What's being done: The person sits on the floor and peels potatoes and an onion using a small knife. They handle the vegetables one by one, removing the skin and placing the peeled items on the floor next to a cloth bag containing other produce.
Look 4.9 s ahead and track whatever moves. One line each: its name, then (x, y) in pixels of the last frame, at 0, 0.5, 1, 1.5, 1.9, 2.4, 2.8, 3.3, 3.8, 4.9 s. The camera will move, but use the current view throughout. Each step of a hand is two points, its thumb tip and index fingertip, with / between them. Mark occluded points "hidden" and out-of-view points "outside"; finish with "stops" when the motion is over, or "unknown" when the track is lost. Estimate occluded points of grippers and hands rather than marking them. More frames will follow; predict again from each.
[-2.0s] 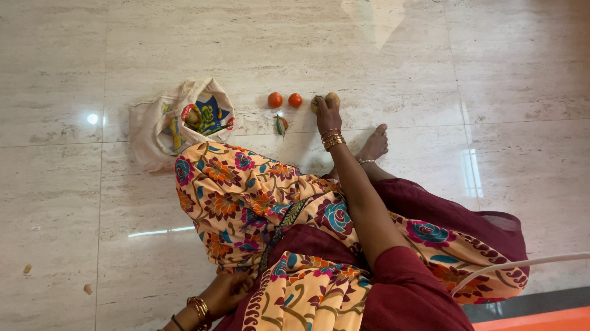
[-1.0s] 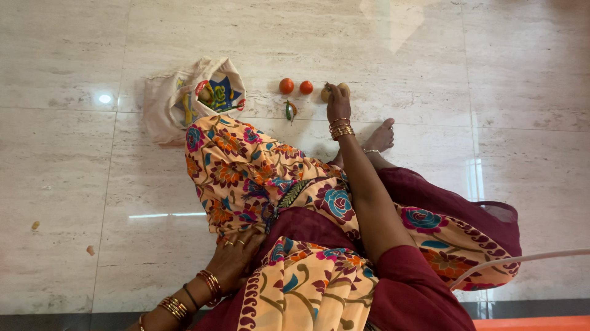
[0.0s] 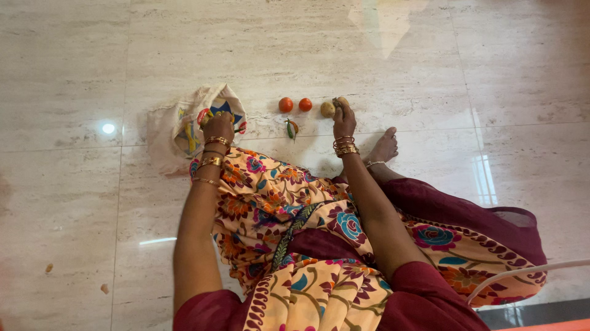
oval yellow-brown potato: hidden hidden hidden (270, 120) (301, 132) (300, 129) (309, 131) (293, 125) (307, 132) (292, 131)
small peeling knife: (336, 103) (342, 101) (336, 102) (318, 108) (308, 105) (300, 137) (310, 120) (294, 133) (311, 123) (302, 131)
left hand: (229, 124)/(229, 124) (206, 118)/(206, 119) (230, 128)/(209, 116) (267, 122)/(269, 119) (300, 133)/(296, 127) (303, 137)/(296, 125) (309, 141)/(305, 126) (297, 132)/(290, 122) (311, 143)/(302, 125) (302, 138)/(287, 127)
right hand: (339, 106)/(339, 99) (346, 106)/(344, 100) (339, 107)/(338, 100) (319, 113)/(322, 102) (315, 111)/(312, 100) (315, 140)/(309, 133) (321, 130)/(315, 119) (307, 139)/(298, 132) (320, 130)/(315, 120) (310, 137)/(302, 130)

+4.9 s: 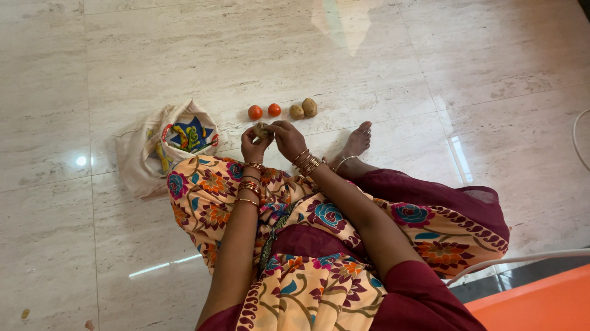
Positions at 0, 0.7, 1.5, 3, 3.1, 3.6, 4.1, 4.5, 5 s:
oval yellow-brown potato: (261, 131) (274, 135) (274, 133) (257, 128) (258, 127) (272, 130) (259, 125) (274, 132) (255, 129)
left hand: (271, 136)/(255, 127) (282, 144)/(269, 129) (279, 142)/(267, 126) (259, 131)/(255, 124) (260, 132)/(256, 124) (276, 138)/(269, 127) (263, 133)/(255, 122) (276, 140)/(270, 126) (262, 134)/(252, 123)
right hand: (276, 133)/(267, 127) (285, 129)/(279, 122) (284, 129)/(277, 121) (273, 135)/(264, 128) (273, 133)/(265, 126) (284, 127)/(278, 118) (273, 132)/(263, 126) (284, 127)/(276, 119) (272, 136)/(263, 131)

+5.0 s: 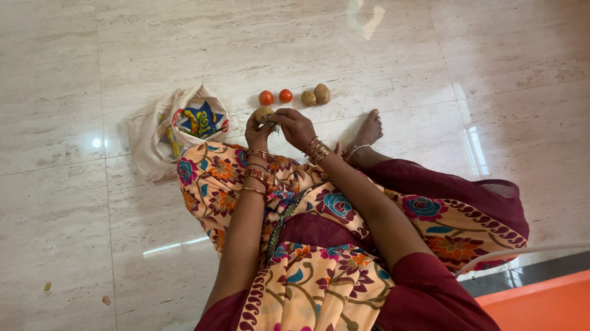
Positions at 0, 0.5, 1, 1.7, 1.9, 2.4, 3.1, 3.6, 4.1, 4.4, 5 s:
oval yellow-brown potato: (265, 115) (283, 119) (263, 113) (273, 113) (263, 112) (281, 116) (267, 111) (269, 113) (282, 117) (271, 117) (281, 118)
small peeling knife: (269, 121) (286, 108) (270, 114) (278, 109) (270, 118) (285, 107) (274, 115) (270, 117) (284, 107) (276, 112) (284, 108)
left hand: (272, 120)/(261, 108) (290, 129)/(277, 111) (269, 116)/(259, 108) (278, 121)/(269, 110) (267, 116)/(261, 110) (282, 123)/(278, 112) (265, 116)/(269, 107) (269, 117)/(267, 109) (282, 124)/(279, 112) (272, 119)/(270, 112) (283, 125)/(279, 114)
right hand: (281, 123)/(272, 117) (296, 112)/(288, 104) (281, 120)/(271, 111) (288, 114)/(279, 106) (281, 120)/(271, 113) (294, 113)/(287, 103) (286, 119)/(276, 107) (281, 119)/(270, 111) (294, 115)/(288, 105) (286, 117)/(277, 107) (292, 115)/(284, 106)

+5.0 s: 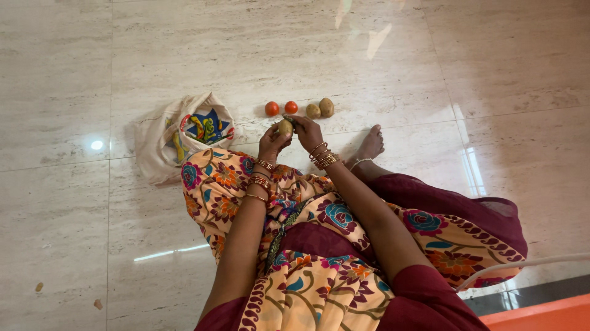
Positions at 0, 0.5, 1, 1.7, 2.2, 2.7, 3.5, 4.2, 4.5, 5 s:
oval yellow-brown potato: (285, 127) (270, 122) (281, 127) (285, 126) (274, 125) (280, 127) (285, 128) (281, 127) (278, 125) (269, 125)
small peeling knife: (289, 118) (271, 128) (282, 118) (291, 118) (274, 133) (285, 120) (287, 118) (285, 118) (285, 118) (271, 128)
left hand: (287, 134)/(283, 123) (270, 127)/(268, 119) (283, 131)/(278, 121) (291, 136)/(280, 119) (283, 133)/(271, 120) (288, 136)/(273, 120) (291, 137)/(278, 121) (287, 136)/(277, 121) (286, 133)/(275, 121) (276, 129)/(266, 117)
right hand: (296, 125)/(289, 115) (281, 133)/(272, 123) (292, 126)/(284, 116) (298, 126)/(292, 116) (286, 133)/(277, 126) (293, 126)/(286, 116) (295, 125)/(288, 114) (294, 124)/(286, 114) (292, 126)/(287, 115) (282, 132)/(273, 123)

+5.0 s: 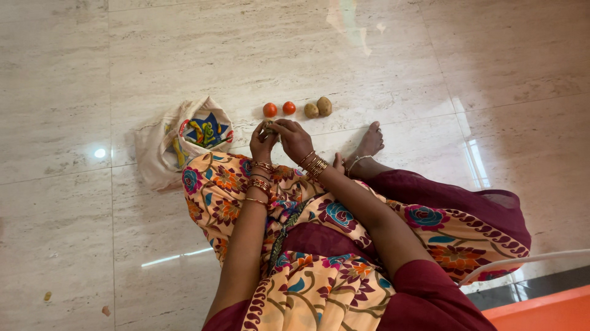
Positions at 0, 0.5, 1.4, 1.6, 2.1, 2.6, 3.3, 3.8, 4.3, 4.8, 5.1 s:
oval yellow-brown potato: (268, 127) (284, 128) (280, 126) (275, 125) (278, 129) (266, 128) (275, 129) (280, 134) (269, 131) (278, 132) (273, 129)
small peeling knife: (269, 130) (287, 118) (285, 116) (278, 119) (273, 121) (268, 131) (284, 123) (280, 129) (274, 131) (277, 122) (279, 122)
left hand: (274, 130)/(265, 119) (289, 137)/(280, 121) (288, 136)/(278, 119) (282, 132)/(269, 117) (284, 134)/(275, 120) (279, 133)/(266, 119) (285, 136)/(271, 120) (290, 139)/(277, 123) (282, 134)/(265, 122) (289, 137)/(274, 121) (284, 134)/(267, 121)
right hand: (280, 133)/(271, 124) (295, 126)/(288, 116) (294, 123)/(290, 115) (284, 126)/(281, 116) (287, 127)/(279, 119) (279, 133)/(272, 127) (290, 127)/(284, 119) (288, 132)/(282, 126) (284, 134)/(275, 128) (291, 127)/(281, 120) (289, 127)/(281, 118)

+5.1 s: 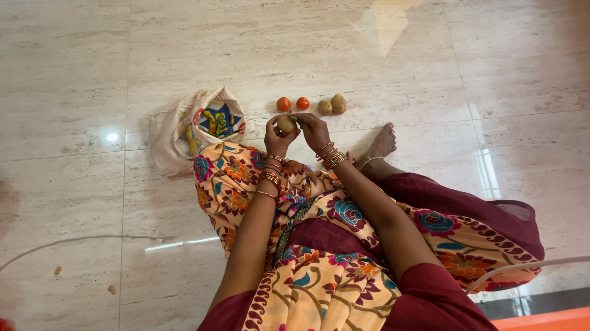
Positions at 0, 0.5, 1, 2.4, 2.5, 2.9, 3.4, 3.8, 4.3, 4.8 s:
oval yellow-brown potato: (286, 124) (284, 123) (281, 120) (293, 122) (298, 124) (284, 121) stops
left hand: (297, 130)/(280, 116) (296, 130)/(281, 116) (290, 127)/(276, 116) (300, 130)/(291, 117) (305, 134)/(297, 118) (292, 126)/(280, 115) (299, 130)/(290, 117) (296, 128)/(286, 116) stops

